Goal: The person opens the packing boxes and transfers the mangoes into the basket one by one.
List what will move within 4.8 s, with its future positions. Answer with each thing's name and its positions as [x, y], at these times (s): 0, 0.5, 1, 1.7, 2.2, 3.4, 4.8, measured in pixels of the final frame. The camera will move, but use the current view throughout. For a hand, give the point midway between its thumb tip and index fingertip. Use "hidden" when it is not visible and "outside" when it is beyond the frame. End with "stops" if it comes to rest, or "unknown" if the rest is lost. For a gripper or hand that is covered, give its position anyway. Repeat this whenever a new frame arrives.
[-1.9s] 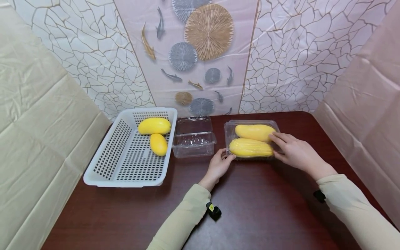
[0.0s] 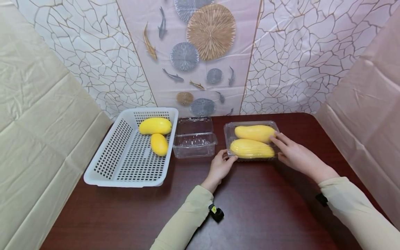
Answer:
right hand: [277, 146] [278, 147] [278, 147] [278, 147] [279, 146] [280, 145] [284, 117]

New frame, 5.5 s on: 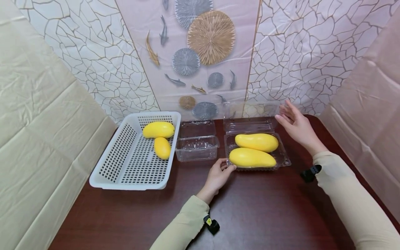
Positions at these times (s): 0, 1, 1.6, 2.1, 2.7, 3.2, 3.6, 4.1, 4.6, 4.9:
right hand: [284, 108] [277, 113] [274, 121] [273, 123] [274, 126] [276, 129] [278, 138] [277, 142] stops

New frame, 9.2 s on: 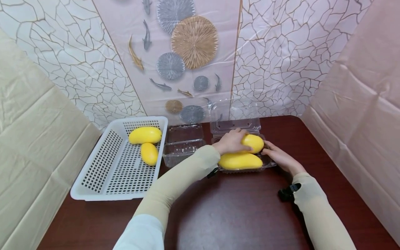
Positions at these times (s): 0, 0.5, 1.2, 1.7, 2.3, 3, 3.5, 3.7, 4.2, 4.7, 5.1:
long yellow mango: [242, 144] [243, 143] [243, 142] [244, 139] [239, 130] [193, 118] [155, 119] [141, 121] [122, 128] [123, 141] [123, 145]
left hand: [254, 141] [256, 141] [255, 140] [256, 137] [250, 127] [206, 116] [168, 116] [154, 118] [134, 122] [134, 134] [134, 138]

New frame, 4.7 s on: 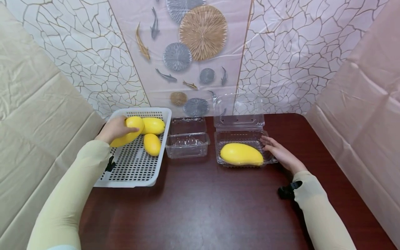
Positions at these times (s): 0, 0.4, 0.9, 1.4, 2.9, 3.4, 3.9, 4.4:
long yellow mango: [127, 131] [127, 136] [131, 141] stops
left hand: [138, 125] [138, 129] [143, 135] [144, 136] [142, 127] [148, 120] [163, 114] [185, 111]

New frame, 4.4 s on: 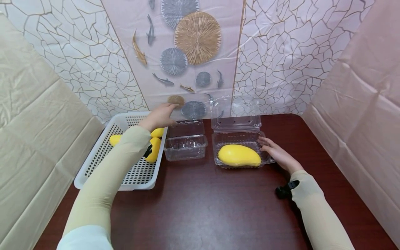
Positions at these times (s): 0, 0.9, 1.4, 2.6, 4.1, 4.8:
left hand: [182, 114] [224, 123] [235, 135] [246, 151] [245, 151] [243, 147]

